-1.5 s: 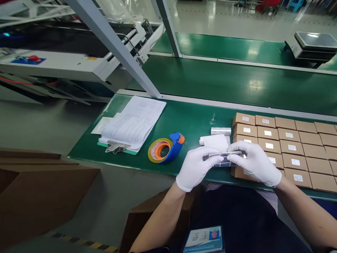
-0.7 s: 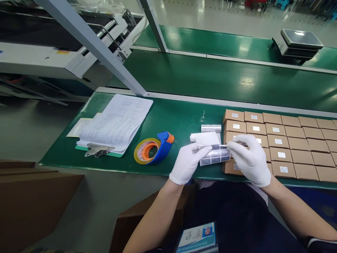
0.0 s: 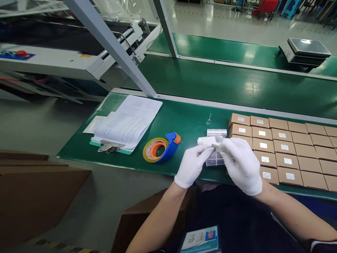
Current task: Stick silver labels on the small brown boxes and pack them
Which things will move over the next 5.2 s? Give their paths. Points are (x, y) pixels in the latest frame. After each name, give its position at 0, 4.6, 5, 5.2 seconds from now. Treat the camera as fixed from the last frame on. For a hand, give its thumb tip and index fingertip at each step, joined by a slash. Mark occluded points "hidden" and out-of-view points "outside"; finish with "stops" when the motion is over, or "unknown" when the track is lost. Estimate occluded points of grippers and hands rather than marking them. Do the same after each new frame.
sheet of silver labels: (214, 150) hidden (230, 139) (224, 145)
silver label: (219, 139) (303, 135) (303, 139) (303, 139)
right hand: (225, 153)/(221, 141) (309, 139)/(314, 145) (243, 143)/(239, 130) (233, 147)/(230, 137)

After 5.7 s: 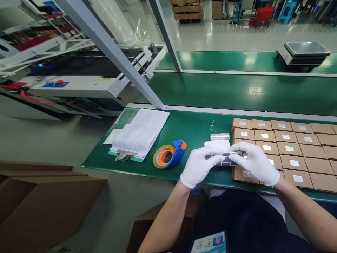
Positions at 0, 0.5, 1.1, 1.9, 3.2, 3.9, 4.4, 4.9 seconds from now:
sheet of silver labels: (221, 152) (221, 152) (221, 152) (222, 150) (224, 150) (240, 142) (252, 136) (250, 143)
silver label: hidden hidden (227, 136) (225, 145) (231, 135) outside (313, 147) (318, 146)
silver label: hidden hidden hidden hidden (234, 129) outside (315, 135) hidden
left hand: (223, 156)/(223, 155) (222, 152)/(221, 153) (222, 149)/(225, 151) (224, 149)/(220, 135) (230, 142)/(221, 132) unknown
right hand: (230, 155)/(229, 157) (233, 152)/(232, 148) (235, 150)/(229, 136) (229, 156)/(233, 145) (238, 146)/(244, 129) outside (321, 145)/(319, 132) (318, 144)/(315, 129)

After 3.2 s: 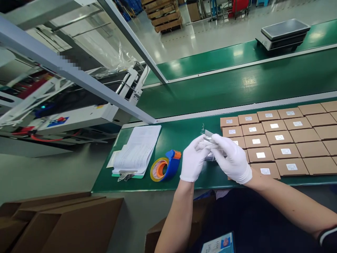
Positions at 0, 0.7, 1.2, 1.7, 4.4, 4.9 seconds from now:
sheet of silver labels: (210, 153) (224, 142) (234, 134) (231, 144) hidden (196, 139)
silver label: (207, 139) (333, 132) (304, 131) (309, 129) (304, 133) (304, 133)
silver label: (209, 133) outside (304, 118) hidden (311, 147) (311, 147)
right hand: (216, 149)/(212, 133) outside (312, 127)/(307, 114) (308, 127)/(302, 111) (323, 159)/(327, 165) (331, 162)/(330, 150)

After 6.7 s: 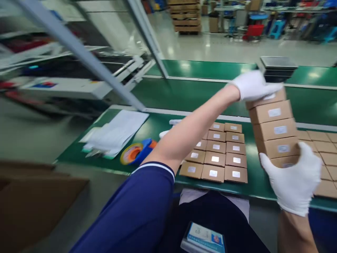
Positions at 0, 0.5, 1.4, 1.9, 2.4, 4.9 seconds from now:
row of small brown boxes: (275, 129) (98, 207) (151, 214) hidden hidden (159, 209)
silver label: (274, 112) outside hidden hidden hidden hidden
silver label: (280, 130) outside hidden hidden hidden hidden
silver label: (283, 148) (101, 246) hidden hidden hidden hidden
right hand: (261, 154)/(295, 141) outside/(107, 215) unknown

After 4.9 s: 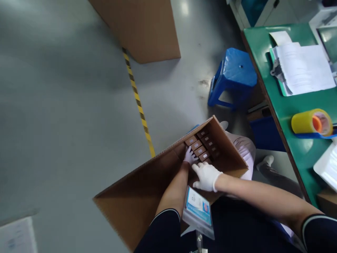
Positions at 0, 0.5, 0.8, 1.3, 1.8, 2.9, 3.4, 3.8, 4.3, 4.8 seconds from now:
row of small brown boxes: outside outside outside outside hidden (185, 160) (191, 160) (219, 167) hidden hidden
right hand: (193, 180)/(194, 168) (303, 230)/(323, 216) outside outside outside (187, 180)/(190, 166) (238, 200)/(235, 179) (318, 236)/outside (327, 208)/outside outside

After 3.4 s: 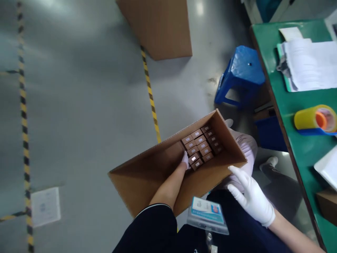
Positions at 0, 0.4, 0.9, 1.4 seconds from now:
row of small brown boxes: (193, 152) (218, 156) hidden hidden
left hand: (194, 148)/(192, 149) (217, 144)/(219, 143) outside outside
right hand: (232, 187)/(231, 167) (309, 228)/outside (323, 205)/outside outside

